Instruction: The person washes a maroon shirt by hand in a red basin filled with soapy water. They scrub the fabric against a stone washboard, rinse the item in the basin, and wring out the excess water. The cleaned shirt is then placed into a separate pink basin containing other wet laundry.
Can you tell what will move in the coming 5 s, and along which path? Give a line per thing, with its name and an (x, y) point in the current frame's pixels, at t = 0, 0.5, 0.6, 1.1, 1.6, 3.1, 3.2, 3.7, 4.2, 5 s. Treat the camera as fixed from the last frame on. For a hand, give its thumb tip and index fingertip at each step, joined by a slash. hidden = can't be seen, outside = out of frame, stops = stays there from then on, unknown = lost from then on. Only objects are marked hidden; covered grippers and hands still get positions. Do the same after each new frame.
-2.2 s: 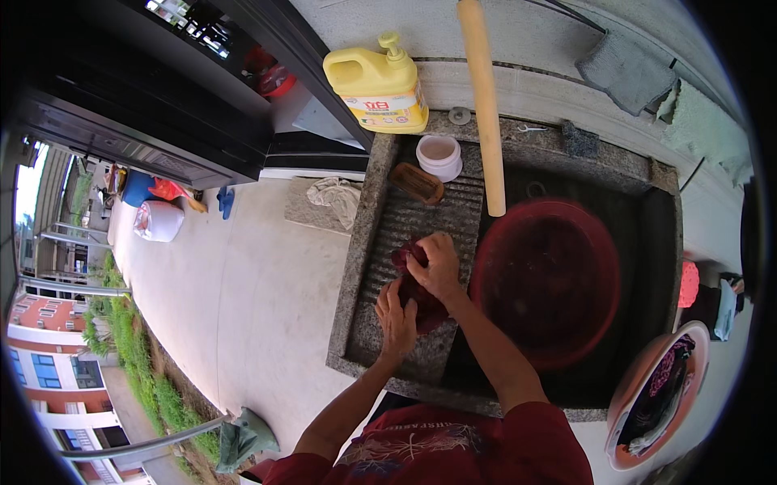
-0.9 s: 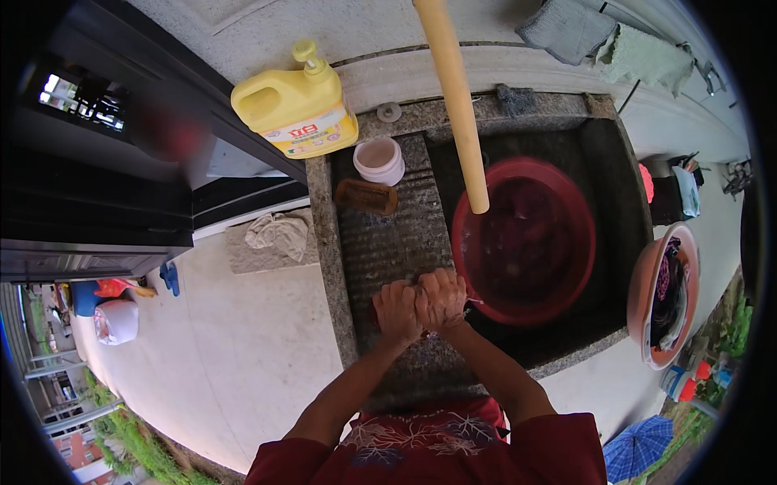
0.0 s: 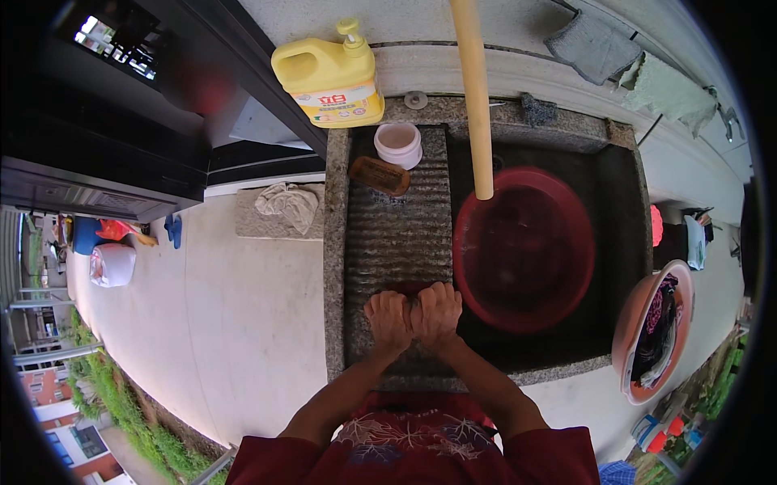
maroon shirt: (413, 297) (416, 282) (416, 281) (413, 306) (413, 277) (455, 275) (503, 275) (550, 266) (504, 253) (521, 275)
left hand: (407, 301)/(405, 298) (400, 241)/(392, 236) (401, 245)/(394, 237) (412, 306)/(406, 306) (397, 227)/(384, 229) (386, 262)/(381, 259) (397, 255)/(402, 255) (493, 290)/(488, 258) (483, 242)/(474, 226) (484, 238)/(494, 243)
right hand: (420, 302)/(422, 302) (414, 236)/(420, 232) (416, 239)/(421, 232) (411, 305)/(419, 302) (413, 220)/(421, 223) (561, 267)/(555, 259) (614, 273)/(605, 262) (582, 235)/(576, 223) (518, 241)/(526, 226) (504, 222)/(507, 231)

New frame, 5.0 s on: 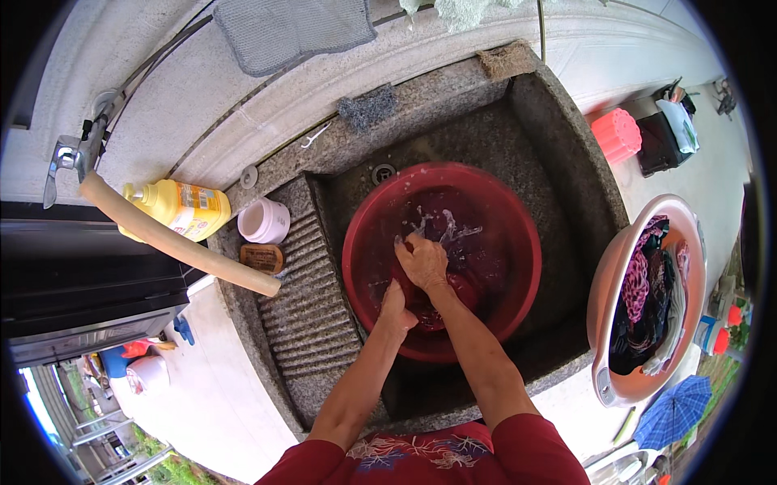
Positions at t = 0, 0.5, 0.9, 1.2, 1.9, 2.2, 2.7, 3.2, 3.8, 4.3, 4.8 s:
maroon shirt: (439, 297) (427, 272) (428, 279) (426, 293) (392, 343) (413, 304) (428, 274) (443, 271) (431, 283) (430, 274) (433, 275)
left hand: (395, 266)/(413, 261) (368, 239)/(366, 241) (403, 271)/(390, 264) (373, 282)/(371, 273) (351, 347)/(350, 332) (345, 290)/(340, 275) (405, 252)/(397, 239) (399, 237)/(413, 231) (385, 261)/(393, 259) (410, 239)/(405, 230) (375, 237)/(394, 234)
right hand: (397, 247)/(407, 254) (488, 224)/(493, 212) (438, 226)/(438, 201) (471, 246)/(480, 233) (453, 336)/(445, 319) (507, 271)/(513, 260) (443, 232)/(443, 221) (380, 259)/(395, 264) (373, 270)/(383, 273) (443, 228)/(444, 215) (363, 273)/(375, 271)

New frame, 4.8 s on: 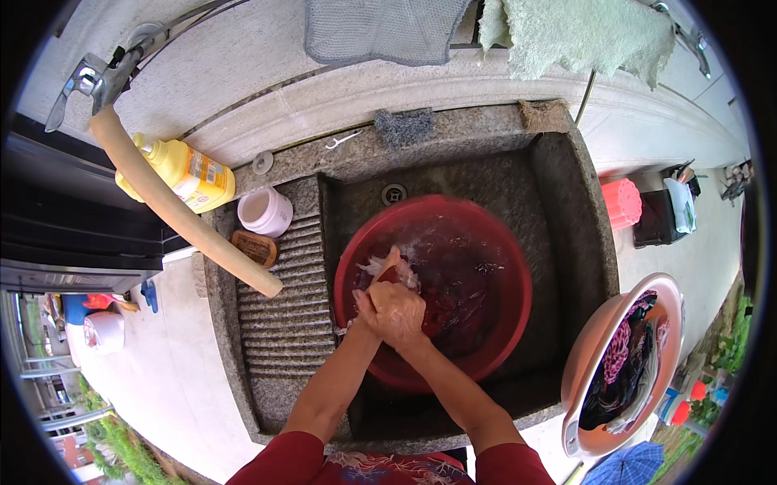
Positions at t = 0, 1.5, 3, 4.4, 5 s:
maroon shirt: (435, 306) (416, 324) (414, 301) (409, 303) (414, 311)
left hand: (381, 254)/(400, 256) (421, 344)/(407, 286) (372, 264)/(387, 262) (373, 259)/(393, 255) (361, 281)/(381, 277)
right hand: (365, 288)/(377, 288) (431, 314)/(426, 290) (442, 255)/(443, 247) (429, 260)/(434, 251) (358, 286)/(367, 297)

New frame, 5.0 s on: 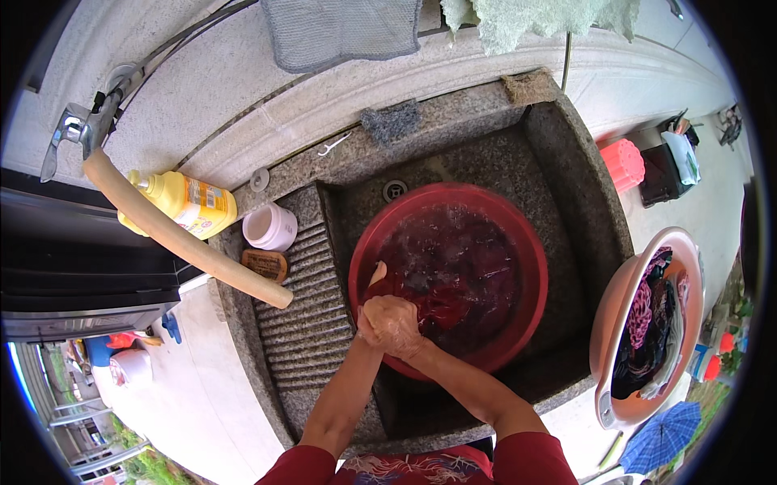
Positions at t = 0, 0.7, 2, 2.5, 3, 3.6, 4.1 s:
maroon shirt: (435, 303) (432, 296) (444, 417) (444, 334) (471, 355) (448, 284) (446, 300)
left hand: (379, 280)/(397, 273) (392, 265)/(409, 263) (375, 420)/(363, 375) (442, 336)/(440, 315) (442, 335)/(446, 319) (406, 265)/(404, 252) (417, 267)/(417, 263)
right hand: (375, 286)/(386, 295) (451, 245)/(453, 239) (534, 449)/(544, 424) (443, 362)/(448, 310) (506, 374)/(502, 353) (472, 242)/(483, 222) (441, 266)/(446, 257)

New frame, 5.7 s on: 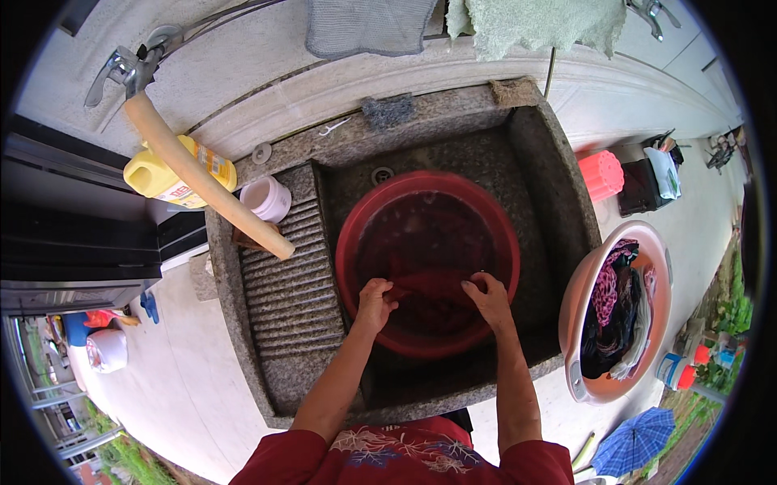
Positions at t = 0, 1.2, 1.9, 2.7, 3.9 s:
maroon shirt: (430, 293) (410, 269) (412, 278) (425, 287) (412, 275)
left hand: (391, 281)/(387, 282) (376, 238)/(380, 238) (394, 253)/(405, 254) (367, 255)/(383, 254) (365, 245)/(387, 249)
right hand: (471, 282)/(473, 283) (399, 261)/(400, 246) (420, 226)/(426, 239) (358, 274)/(370, 279) (353, 286)/(363, 284)

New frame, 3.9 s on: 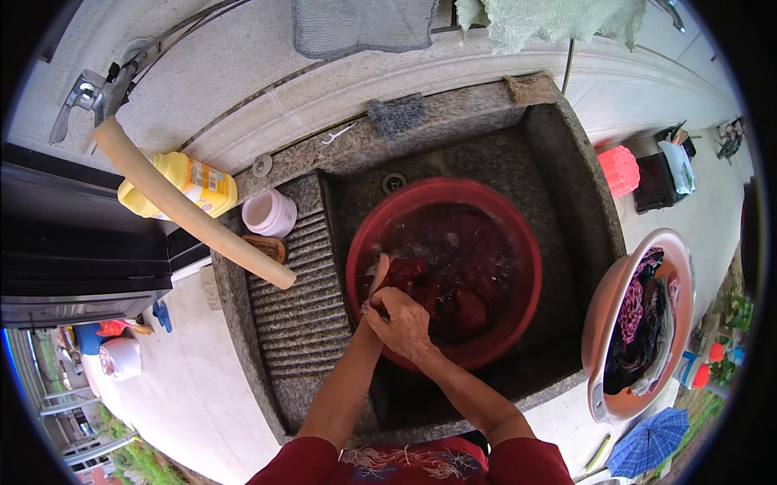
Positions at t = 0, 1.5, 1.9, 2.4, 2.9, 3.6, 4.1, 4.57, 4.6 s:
maroon shirt: (431, 291) (459, 297) (469, 312) (440, 288) (450, 326) (415, 328) (402, 325) (455, 343) (458, 349)
left hand: (381, 259)/(404, 263) (411, 273)/(409, 272) (406, 299)/(374, 273) (413, 324)/(413, 312) (405, 347)/(400, 310) (362, 376)/(367, 374) (348, 361)/(358, 356) (355, 305)/(352, 287) (356, 303)/(351, 281)
right hand: (369, 305)/(380, 302) (503, 278)/(509, 271) (565, 294)/(576, 285) (464, 336)/(460, 330) (508, 330)/(504, 314) (428, 355)/(445, 346) (419, 342)/(424, 324) (613, 298)/(610, 283) (637, 298)/(631, 283)

